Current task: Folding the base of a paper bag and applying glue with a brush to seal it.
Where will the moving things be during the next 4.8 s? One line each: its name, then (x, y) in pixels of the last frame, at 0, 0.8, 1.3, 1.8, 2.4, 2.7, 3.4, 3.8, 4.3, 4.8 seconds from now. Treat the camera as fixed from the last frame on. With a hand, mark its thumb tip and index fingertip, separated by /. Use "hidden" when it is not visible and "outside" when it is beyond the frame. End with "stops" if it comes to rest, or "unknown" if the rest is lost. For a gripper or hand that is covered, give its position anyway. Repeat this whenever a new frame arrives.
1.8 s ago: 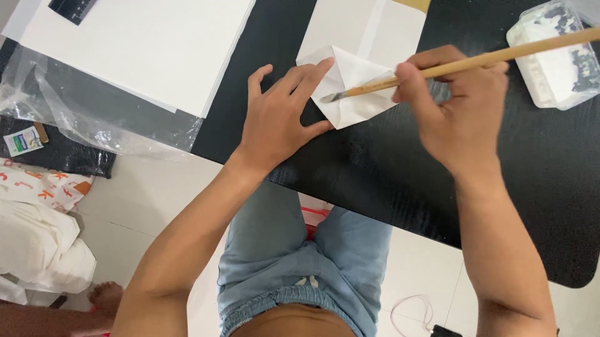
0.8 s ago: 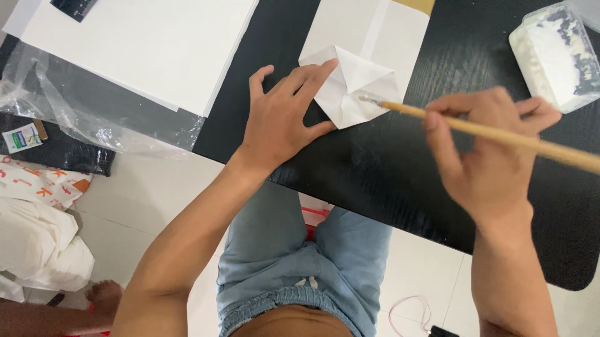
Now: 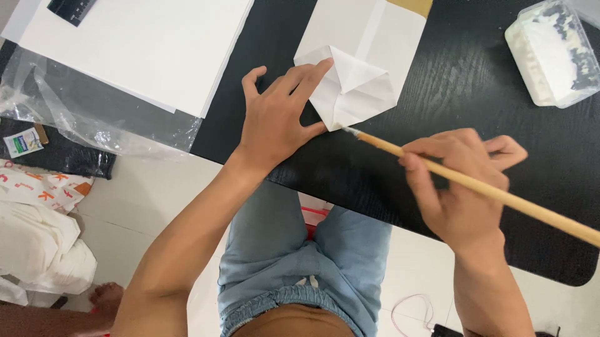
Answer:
long wooden glue brush: (480, 187) (486, 179) (479, 190) (482, 181) (466, 113) (468, 109) (473, 90) (472, 86) (471, 79) (487, 153)
right hand: (406, 148)/(409, 159) (422, 135)/(424, 160) (392, 142)/(395, 159) (402, 138)/(404, 158) (383, 102)/(387, 100) (373, 104)/(377, 104) (407, 95)/(408, 100) (392, 97)/(394, 101) (386, 91)/(386, 94) (406, 125)/(408, 138)

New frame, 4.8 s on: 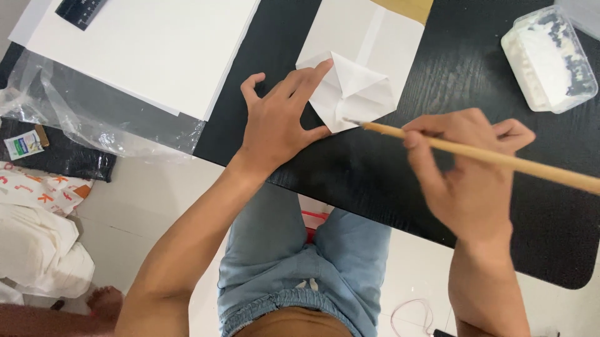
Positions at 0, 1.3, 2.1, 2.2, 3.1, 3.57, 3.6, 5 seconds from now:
white paper bag with brown top band: (364, 52) (373, 47) (385, 35) (385, 33) (389, 20) (390, 20) (390, 19) (406, 26)
long wooden glue brush: (486, 155) outside (590, 133) stops
left hand: (341, 123)/(326, 65) (334, 119)/(336, 45) (362, 104)/(355, 48) (363, 103)/(356, 48) (367, 96)/(359, 46) (366, 98)/(361, 43) (366, 98)/(361, 43) (372, 149)/(371, 112)
right hand: (406, 128)/(408, 141) outside (540, 155)/(562, 142) (536, 160)/(562, 144) (383, 76)/(383, 74) (381, 72)/(382, 70) (381, 72)/(382, 70) (379, 73)/(385, 49)

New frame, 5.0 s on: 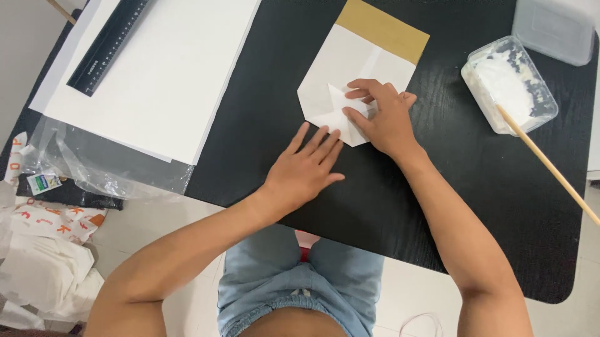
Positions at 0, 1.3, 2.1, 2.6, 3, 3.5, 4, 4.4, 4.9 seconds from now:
white paper bag with brown top band: (364, 71) (365, 70) (363, 69) (359, 77) (354, 84) (351, 79) (349, 76) (349, 73) (350, 71)
left hand: (344, 179)/(341, 145) (346, 151)/(349, 114) (342, 144)/(341, 114) (324, 107)/(328, 98) (325, 115)/(329, 111) (322, 114)/(325, 110) (315, 136)/(310, 136) (327, 137)/(326, 132) (330, 128)/(331, 126)
right hand: (347, 110)/(349, 90) (364, 94)/(355, 79) (355, 103)/(351, 97) (374, 117)/(370, 110) (356, 131)/(358, 119) (381, 127)/(378, 121) (371, 146)/(371, 146) (361, 143)/(359, 133) (350, 129)/(350, 124)

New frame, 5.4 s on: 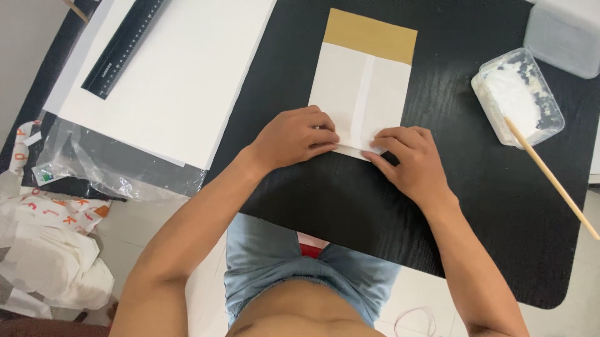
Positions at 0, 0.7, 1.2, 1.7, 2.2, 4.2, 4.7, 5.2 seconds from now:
white paper bag with brown top band: (363, 84) (356, 99) (324, 165) (332, 170) (301, 141) (352, 71) (346, 79) (336, 86)
left hand: (337, 146)/(335, 142) (326, 186)/(322, 165) (309, 236)/(317, 238) (326, 251)/(320, 258) (297, 73)/(268, 35) unknown
right hand: (370, 151)/(375, 144) (359, 192)/(363, 167) (382, 230)/(386, 214) (387, 225)/(363, 224) (371, 212)/(356, 213) (408, 126)/(392, 110) (403, 129)/(387, 122) (400, 130)/(384, 124)

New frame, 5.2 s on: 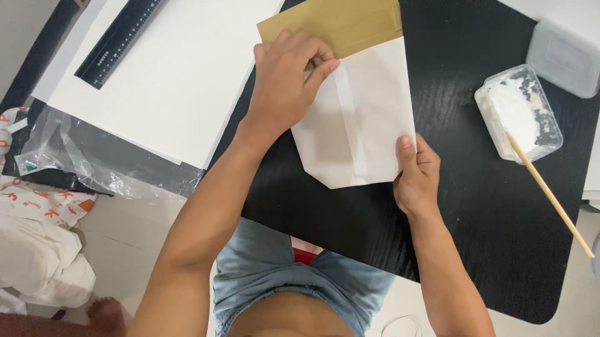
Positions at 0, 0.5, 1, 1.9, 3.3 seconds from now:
white paper bag with brown top band: (343, 91) (333, 96) (318, 105) (323, 110) (301, 137)
left hand: (335, 61)/(326, 73) (324, 73)/(316, 86) (309, 89)/(304, 94) (298, 37)/(282, 31) (235, 47)/(192, 100)
right hand: (406, 139)/(388, 132) (399, 141)/(382, 135) (387, 145)/(369, 138) (392, 145)/(371, 141) (354, 216)/(350, 214)

